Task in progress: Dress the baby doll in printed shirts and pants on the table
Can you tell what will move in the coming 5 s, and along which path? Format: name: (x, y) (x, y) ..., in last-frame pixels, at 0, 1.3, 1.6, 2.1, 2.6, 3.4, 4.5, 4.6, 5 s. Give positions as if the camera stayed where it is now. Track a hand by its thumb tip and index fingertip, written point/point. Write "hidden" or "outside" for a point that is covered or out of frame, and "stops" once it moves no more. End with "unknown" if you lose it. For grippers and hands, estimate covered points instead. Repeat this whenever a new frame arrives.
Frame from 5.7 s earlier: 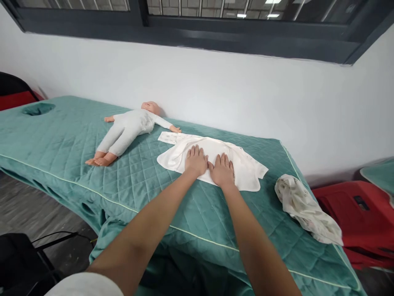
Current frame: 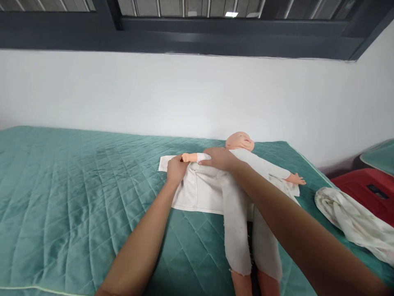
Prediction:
baby doll: (247, 177) (241, 186) (243, 178) (227, 172) (222, 170) (227, 180) (232, 180) (232, 179) (226, 182)
printed baby shirt: (206, 187) (205, 185) (205, 187) (197, 183) (198, 177) (291, 195) (322, 194) stops
left hand: (188, 159)/(188, 160) (190, 162)/(192, 164) (194, 164)/(192, 168) (202, 155)/(201, 159) (201, 147)/(201, 150) (244, 155)/(248, 160) (261, 153)/(261, 148) (262, 165)/(266, 161) (258, 159)/(261, 158)
right hand: (199, 161)/(205, 160) (223, 154)/(222, 147) (267, 172)/(263, 171) (245, 160)/(244, 158) (238, 161)/(238, 156) (237, 164)/(237, 158) (239, 165)/(235, 156) (239, 169)/(233, 158) (252, 176)/(243, 171)

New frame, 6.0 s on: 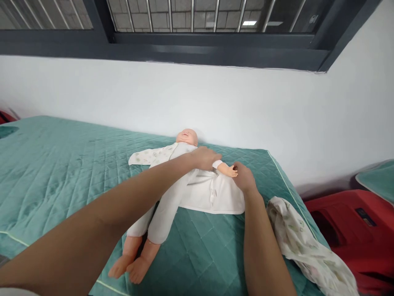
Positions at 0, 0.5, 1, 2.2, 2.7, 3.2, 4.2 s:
baby doll: (177, 179) (177, 180) (177, 178) (174, 179) (165, 174) stops
printed baby shirt: (209, 191) (211, 184) (213, 181) (183, 169) (170, 164) (164, 164) (137, 168)
left hand: (214, 169)/(215, 164) (212, 169)/(212, 167) (211, 166)/(212, 163) (195, 151)/(193, 151) (185, 147)/(192, 142) (189, 151)/(190, 140) (149, 198)/(152, 179)
right hand: (232, 172)/(229, 169) (241, 159)/(241, 165) (245, 151)/(235, 152) (183, 177)/(182, 154) (179, 173)/(173, 168) (166, 181)/(166, 178) (177, 193)/(174, 177)

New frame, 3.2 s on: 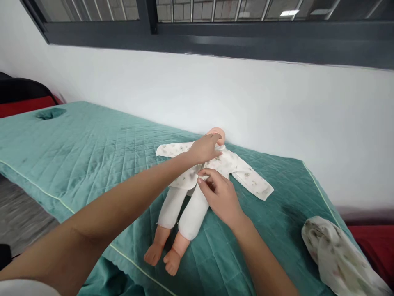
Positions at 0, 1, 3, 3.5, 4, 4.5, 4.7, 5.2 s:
printed baby shirt: (212, 164) (200, 165) (223, 174) (225, 176) (228, 176) (229, 177) (228, 177) (223, 181)
printed baby pants: (342, 259) (342, 259) (342, 259) (342, 259) (342, 259) (342, 259) (342, 259) (332, 252)
left hand: (220, 151)/(221, 139) (176, 192)/(181, 174) (157, 170)/(154, 185) (168, 178)/(169, 171) (176, 184)/(176, 172) (168, 185)/(171, 178) (167, 184)/(170, 179) (156, 234)/(164, 229)
right hand: (199, 179)/(198, 176) (207, 193)/(207, 177) (233, 192)/(232, 199) (231, 203)/(243, 198) (228, 208)/(235, 197) (228, 208)/(234, 200) (228, 210)/(235, 204) (324, 250)/(339, 239)

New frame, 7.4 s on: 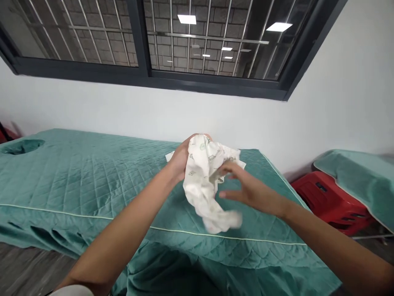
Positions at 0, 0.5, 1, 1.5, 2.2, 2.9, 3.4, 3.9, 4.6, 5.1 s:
printed baby pants: hidden (204, 171) (219, 187) (207, 186) (201, 191) (203, 206) (204, 218) (201, 212) (203, 190) (206, 183)
right hand: (222, 189)/(218, 171) (220, 141)/(232, 149) (227, 151)/(228, 153) (223, 163)/(215, 166) (214, 173)/(205, 174) (216, 199)/(216, 198) unknown

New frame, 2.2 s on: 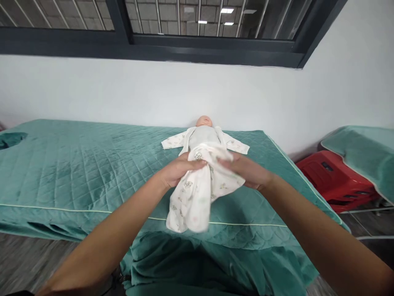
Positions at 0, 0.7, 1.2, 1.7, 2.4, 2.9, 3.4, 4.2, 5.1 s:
printed baby pants: (200, 183) (204, 195) (206, 207) (202, 202) (203, 178) (207, 172) (209, 169) (202, 171) (199, 170)
left hand: (207, 166)/(211, 162) (215, 178)/(215, 173) (212, 187)/(211, 184) (217, 185)/(217, 183) (214, 153)/(212, 150) (211, 145)/(212, 142) (213, 146)/(211, 144) (200, 148)/(203, 146) (203, 155)/(208, 150)
right hand: (216, 161)/(205, 162) (219, 187)/(219, 186) unknown

